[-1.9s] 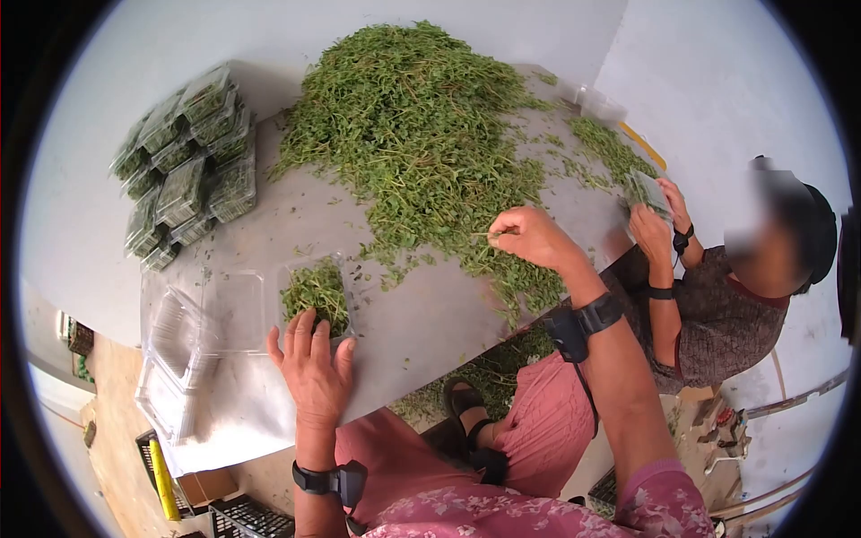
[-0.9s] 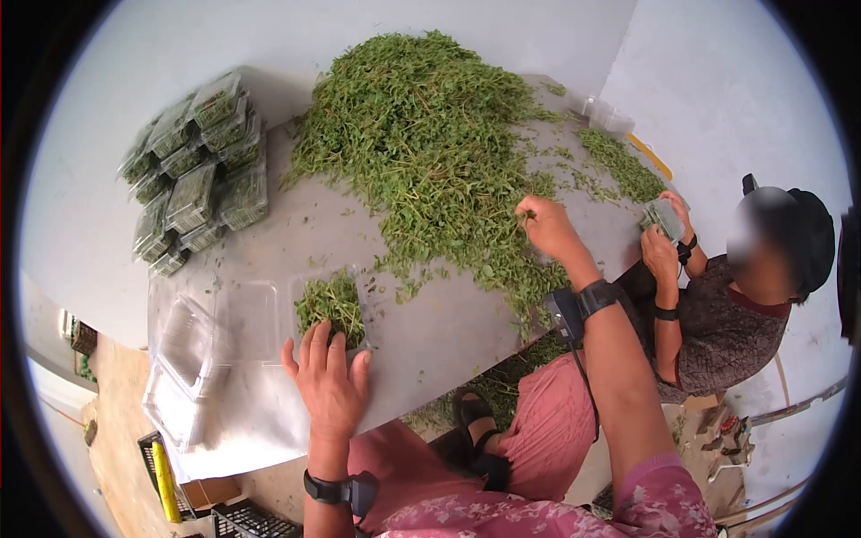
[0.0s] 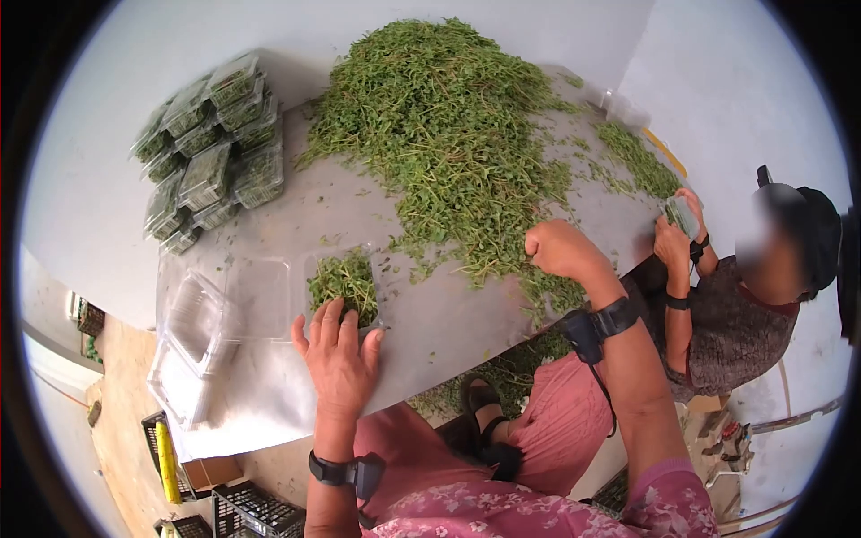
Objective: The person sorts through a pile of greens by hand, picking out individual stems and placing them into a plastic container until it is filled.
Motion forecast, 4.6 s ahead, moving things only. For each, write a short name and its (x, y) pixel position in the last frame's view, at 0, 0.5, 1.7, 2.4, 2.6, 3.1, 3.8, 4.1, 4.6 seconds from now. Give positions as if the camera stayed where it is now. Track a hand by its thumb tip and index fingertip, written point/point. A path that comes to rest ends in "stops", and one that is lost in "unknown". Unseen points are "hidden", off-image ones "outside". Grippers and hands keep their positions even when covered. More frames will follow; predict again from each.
small bunch of green stems: (529, 253) (486, 255) (492, 266) (499, 242) (506, 228) (482, 230) (491, 224) (449, 253) (487, 230)
right hand: (537, 255)/(534, 249) (496, 251)/(501, 253) (502, 268)/(501, 263) (502, 245)/(505, 237) (509, 234)/(509, 227) (491, 238)/(473, 223) (489, 236)/(488, 224) (467, 253)/(447, 245) (486, 250)/(488, 236)

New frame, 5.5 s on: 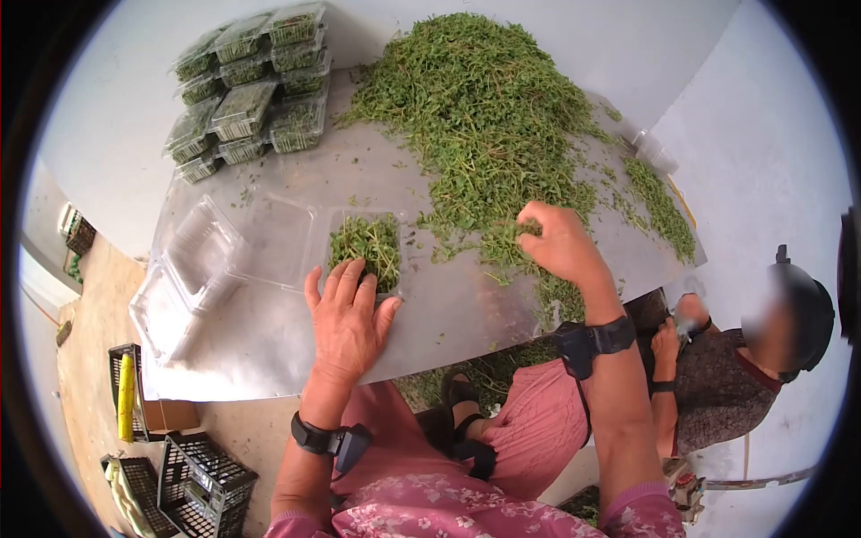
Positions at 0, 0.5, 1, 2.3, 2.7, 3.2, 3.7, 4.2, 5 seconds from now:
small bunch of green stems: (527, 229) (499, 248) (519, 224) (380, 225) (357, 262) (359, 264) hidden hidden hidden
right hand: (524, 241)/(523, 225) (501, 263)/(500, 238) (511, 240)/(510, 224) (384, 226)/(387, 218) (381, 266)/(356, 256) (381, 265)/(359, 255) (396, 244)/(369, 221) (381, 269)/(360, 255) (550, 227)/(551, 207)

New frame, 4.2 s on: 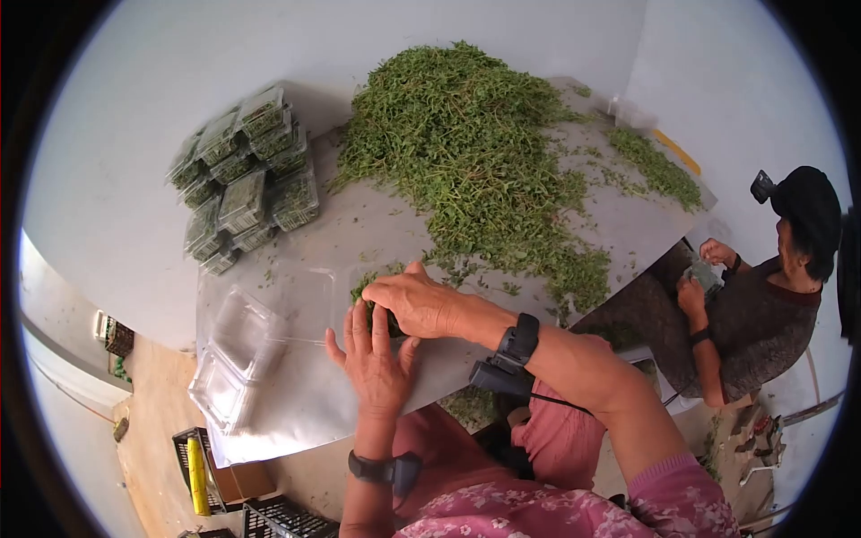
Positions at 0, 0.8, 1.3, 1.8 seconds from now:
leafy green sprig: hidden hidden (513, 215) (515, 267)
left hand: (417, 334)/(379, 305) (429, 339)/(389, 321) stops
right hand: (396, 311)/(375, 304) (546, 225)/(540, 206) (530, 222)/(524, 208) (513, 260)/(517, 257)

